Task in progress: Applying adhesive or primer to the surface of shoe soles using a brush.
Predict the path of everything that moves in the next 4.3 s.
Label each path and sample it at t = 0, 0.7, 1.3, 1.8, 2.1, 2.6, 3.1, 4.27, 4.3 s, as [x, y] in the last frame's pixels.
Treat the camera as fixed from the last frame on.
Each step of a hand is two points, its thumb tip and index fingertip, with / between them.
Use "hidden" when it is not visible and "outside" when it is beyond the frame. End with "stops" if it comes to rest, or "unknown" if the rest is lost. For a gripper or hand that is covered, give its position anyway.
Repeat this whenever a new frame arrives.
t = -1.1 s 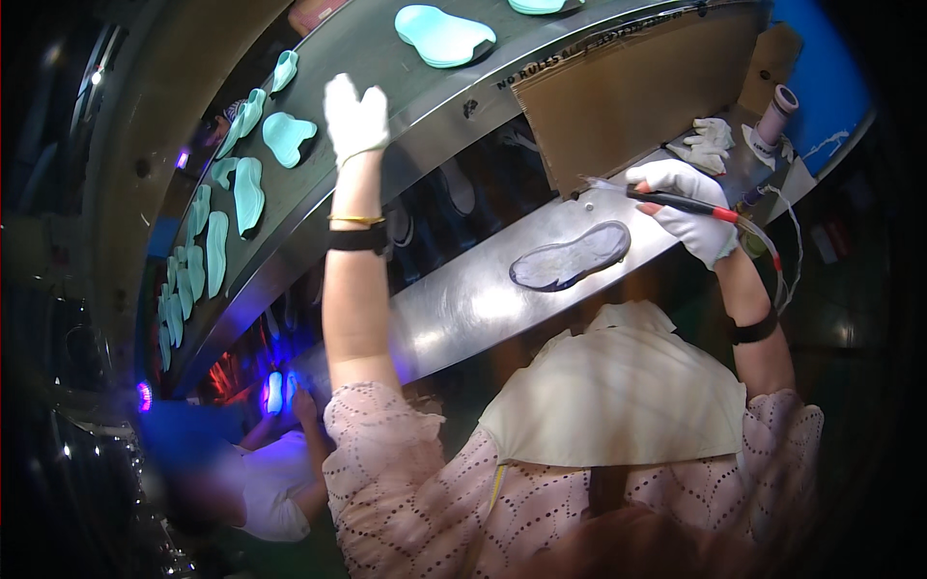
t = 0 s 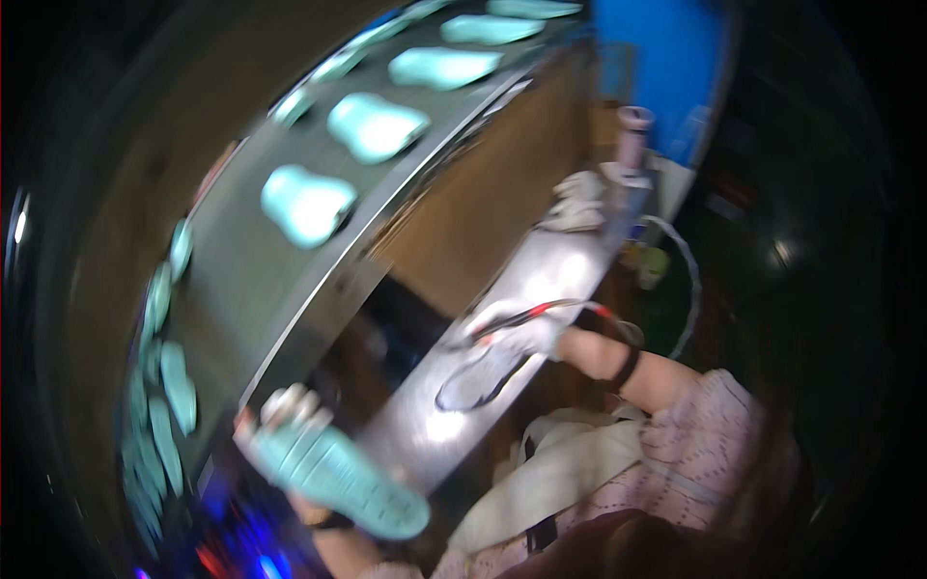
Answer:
teal shoe sole: [340, 481] [446, 499] [499, 428] [526, 418] [516, 425] [528, 441] [465, 428] [463, 412] [464, 412]
black and red glue brush with hose: [501, 323] [519, 354] [533, 377] [530, 380] [541, 412] [571, 419] [554, 437] [524, 425] [525, 422]
left hand: [247, 410]/[271, 429] [390, 458]/[410, 438] [423, 428]/[462, 384] [457, 416]/[490, 378] [452, 416]/[488, 384] [476, 442]/[529, 406] [430, 450]/[471, 392] [421, 399]/[467, 382] [423, 397]/[466, 381]
right hand: [489, 344]/[480, 333] [516, 361]/[509, 352] [519, 385]/[512, 372] [517, 392]/[509, 378] [531, 419]/[523, 412] [560, 427]/[555, 423] [535, 448]/[533, 442] [522, 442]/[522, 439] [520, 439]/[521, 436]

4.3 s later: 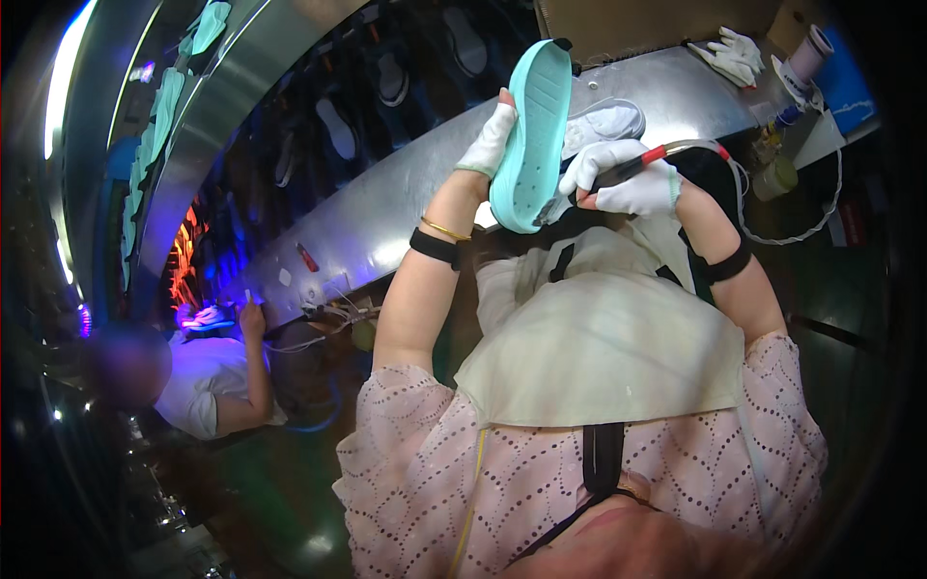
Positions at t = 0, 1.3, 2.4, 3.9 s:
teal shoe sole: [532, 136] [552, 172] [515, 149] [535, 86]
black and red glue brush with hose: [605, 178] [583, 110] [608, 186] [600, 197]
left hand: [490, 89]/[548, 113] [505, 143]/[558, 132] [454, 136]/[519, 112] [468, 94]/[539, 76]
right hand: [587, 201]/[592, 193] [562, 111]/[563, 103] [578, 192]/[578, 191] [576, 193]/[578, 192]

